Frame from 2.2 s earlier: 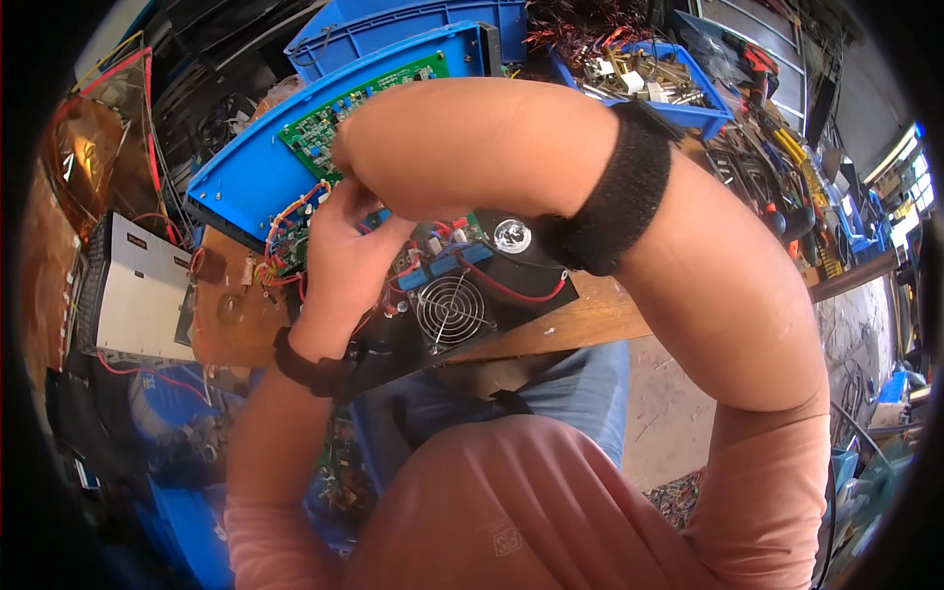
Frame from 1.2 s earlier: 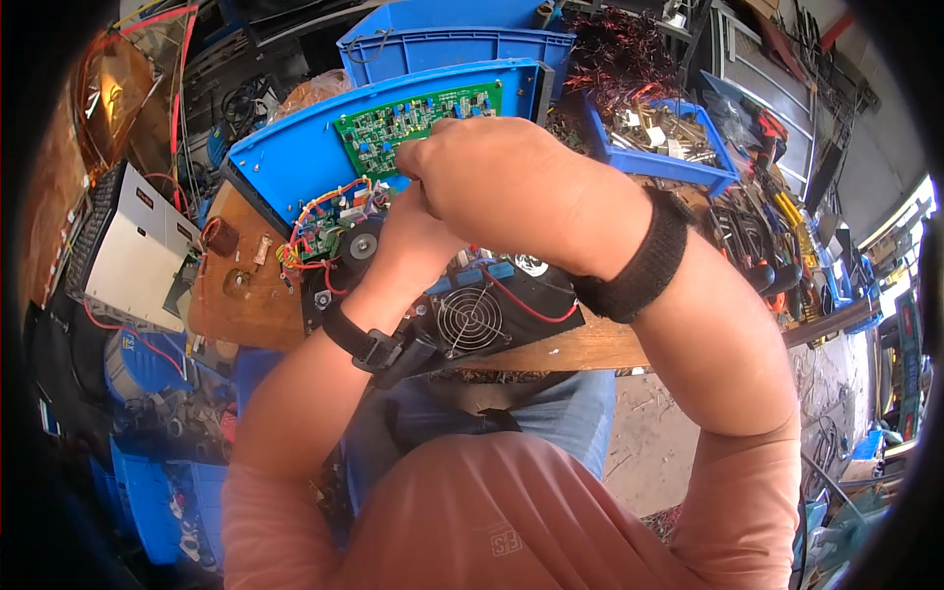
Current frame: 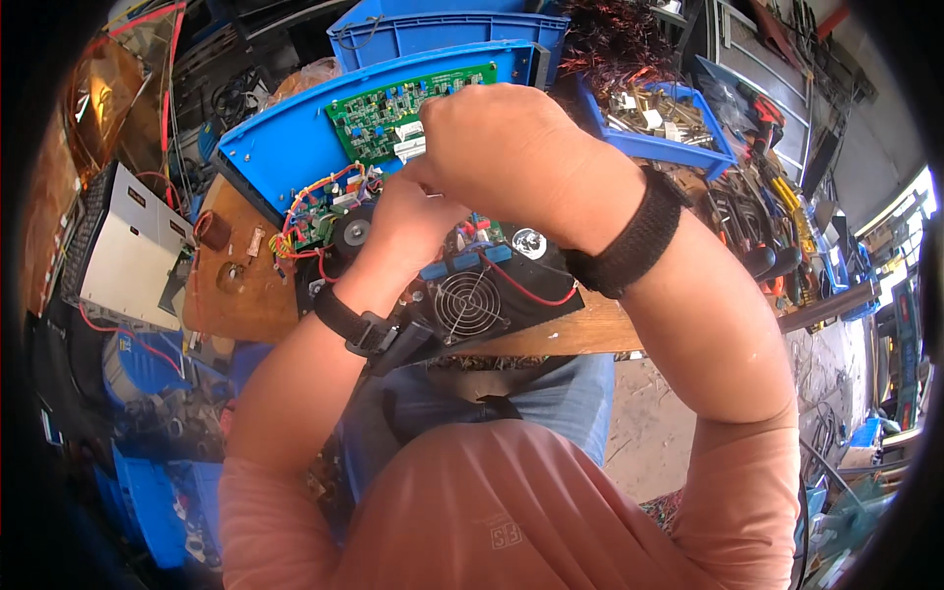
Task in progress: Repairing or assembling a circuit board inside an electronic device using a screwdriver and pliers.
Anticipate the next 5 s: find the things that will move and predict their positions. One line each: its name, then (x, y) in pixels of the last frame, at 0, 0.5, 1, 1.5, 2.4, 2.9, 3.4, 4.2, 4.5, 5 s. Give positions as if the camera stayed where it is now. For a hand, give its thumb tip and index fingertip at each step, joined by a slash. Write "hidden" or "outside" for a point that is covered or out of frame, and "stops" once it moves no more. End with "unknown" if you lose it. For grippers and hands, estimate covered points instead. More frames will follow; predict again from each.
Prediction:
dark green-handled screwdriver: (429, 187) (434, 186) (418, 164) (423, 173) (426, 160) (432, 164) (452, 154) (461, 165) (453, 164) (431, 183)
left hand: (487, 185)/(468, 164) (491, 186)/(472, 164) (482, 196)/(464, 182) (486, 185)/(473, 169) (475, 199)/(461, 178) (465, 201)/(455, 174) (243, 279)/(232, 263) (251, 304)/(236, 294) stops
right hand: (456, 163)/(446, 145) (450, 169)/(441, 149) (453, 173)/(436, 144) (445, 173)/(427, 142) (438, 173)/(432, 137) (431, 182)/(432, 136) (451, 179)/(449, 143) (462, 185)/(466, 157) (462, 192)/(463, 160) (457, 221)/(450, 178)

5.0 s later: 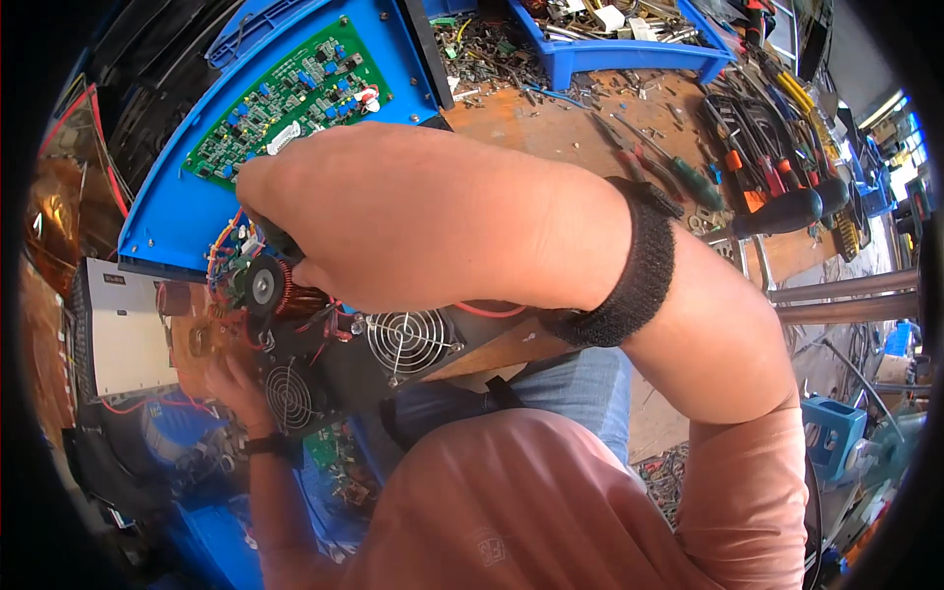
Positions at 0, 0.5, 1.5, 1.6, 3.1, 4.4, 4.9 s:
dark green-handled screwdriver: (274, 236) hidden hidden hidden hidden (264, 234) (298, 214)
left hand: (228, 357)/(216, 350) (230, 358)/(221, 351) (229, 357)/(222, 349) (229, 358)/(223, 351) (243, 364)/(227, 353) (251, 354)/(236, 343) (250, 355)/(236, 344)
right hand: (326, 269)/(301, 214) (300, 250)/(290, 219) (297, 241)/(297, 218) (298, 248)/(294, 226) (307, 230)/(302, 211) (251, 238)/(257, 179) (296, 201)/(276, 153)

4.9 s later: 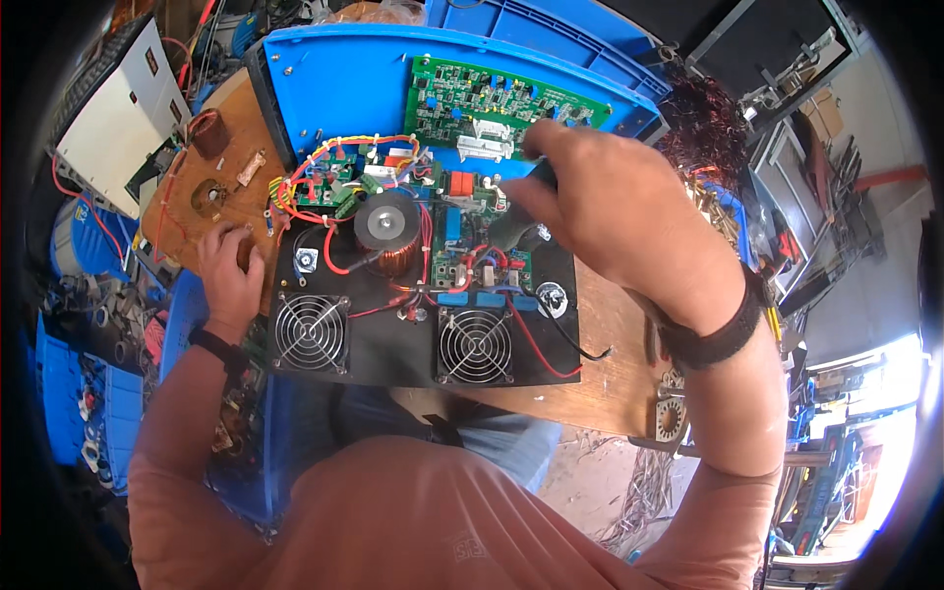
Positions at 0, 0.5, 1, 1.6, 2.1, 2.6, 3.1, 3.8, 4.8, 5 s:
dark green-handled screwdriver: (519, 214) (518, 220) (534, 198) (520, 200) hidden hidden hidden hidden hidden hidden
right hand: (536, 209)/(538, 158) (536, 228)/(518, 166) (538, 204)/(536, 150) (505, 197)/(502, 135) (500, 190)/(502, 135) (493, 207)/(495, 148) (515, 217)/(505, 164) (506, 216)/(504, 171) (532, 205)/(530, 182) (540, 216)/(530, 182)

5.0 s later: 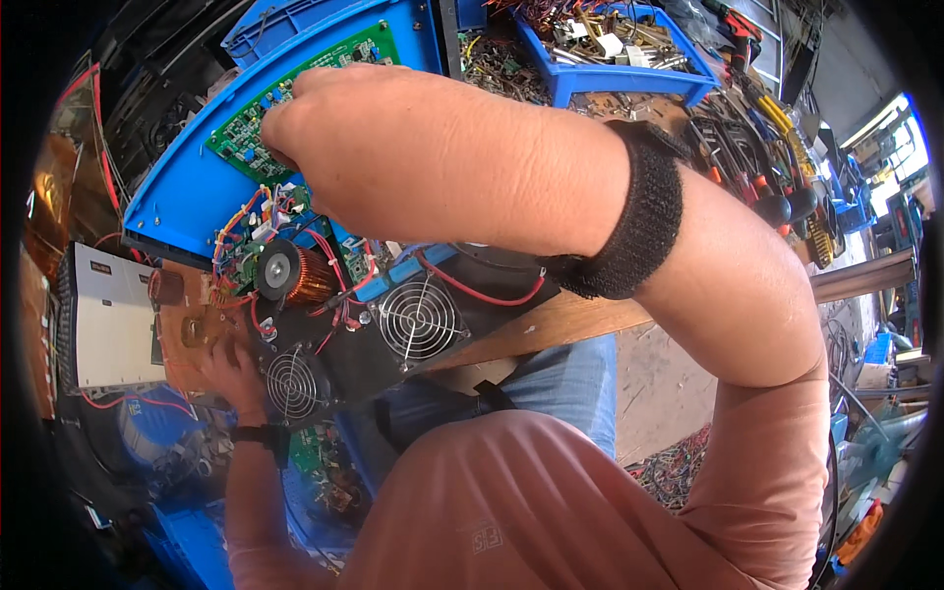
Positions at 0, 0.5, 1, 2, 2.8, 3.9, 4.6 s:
right hand: (333, 188)/(312, 165) (347, 196)/(335, 174) (352, 235)/(336, 196) (373, 245)/(349, 199) (318, 321)/(301, 283) (324, 237)/(318, 224) (350, 225)/(334, 201)

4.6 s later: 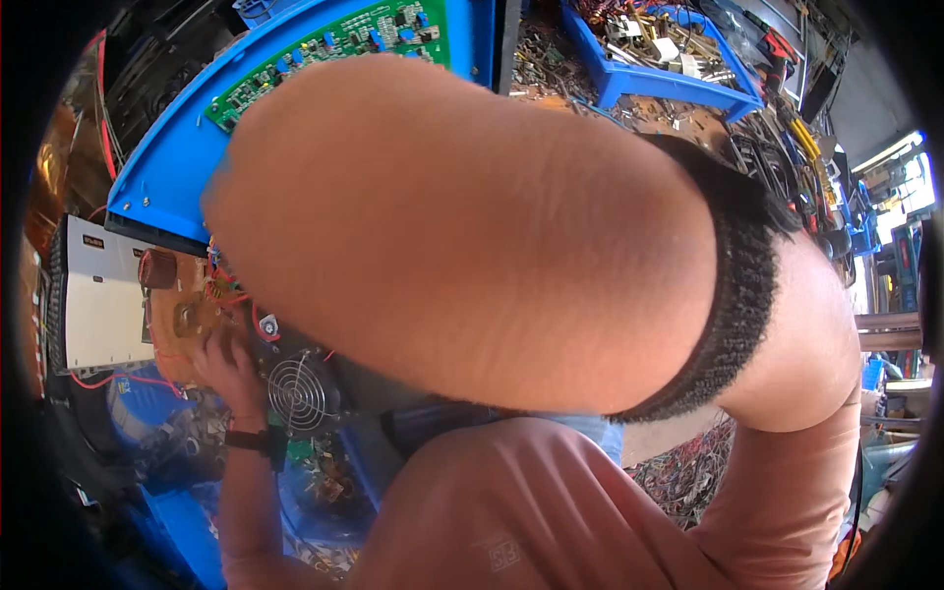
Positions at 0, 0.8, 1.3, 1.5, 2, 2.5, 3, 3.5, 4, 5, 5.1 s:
dark green-handled screwdriver: hidden hidden hidden hidden (321, 204) (323, 243) (364, 217) (372, 216) (361, 203) (373, 204) (361, 200)
right hand: (376, 235)/(355, 204) (369, 244)/(344, 205) (353, 232)/(325, 191) (330, 227)/(297, 181) (322, 226)/(289, 159) (321, 228)/(280, 174) (370, 200)/(343, 139) (374, 184)/(346, 124) (357, 195)/(330, 128) (362, 173)/(359, 116) (361, 191)/(352, 129)

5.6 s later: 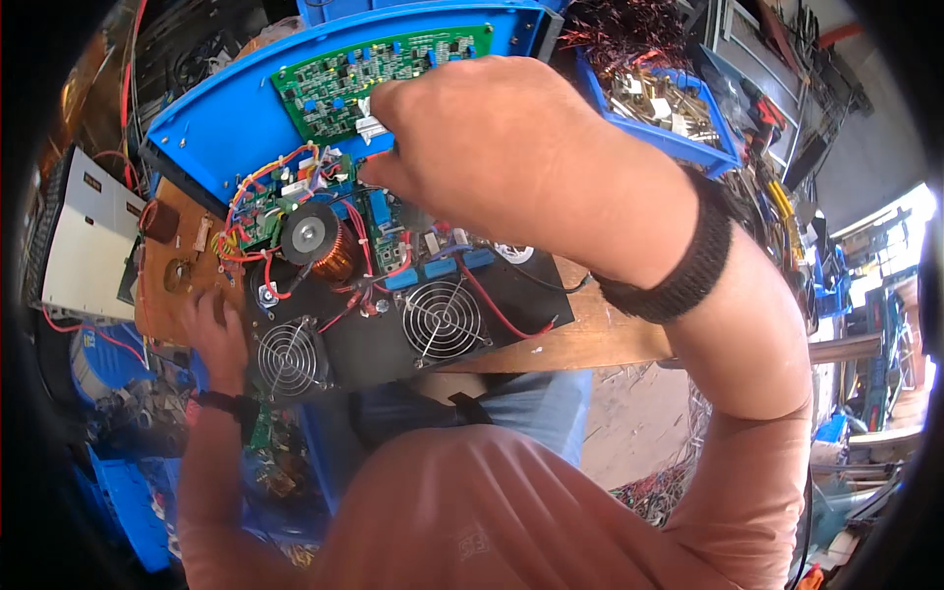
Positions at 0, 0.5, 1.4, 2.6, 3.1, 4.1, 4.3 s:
dark green-handled screwdriver: hidden hidden (396, 170) (406, 138) (421, 157) (533, 202) (598, 199)
left hand: (224, 305)/(212, 288) (224, 306)/(213, 286) (271, 282)/(263, 273) (396, 255)/(384, 260) (383, 241)/(374, 244) (392, 232)/(386, 233) (394, 243)/(388, 242)
right hand: (411, 179)/(395, 136) (423, 178)/(394, 135) (391, 186)/(401, 137) (401, 182)/(415, 141) (420, 181)/(429, 143) (508, 212)/(532, 164) (575, 201)/(617, 165)

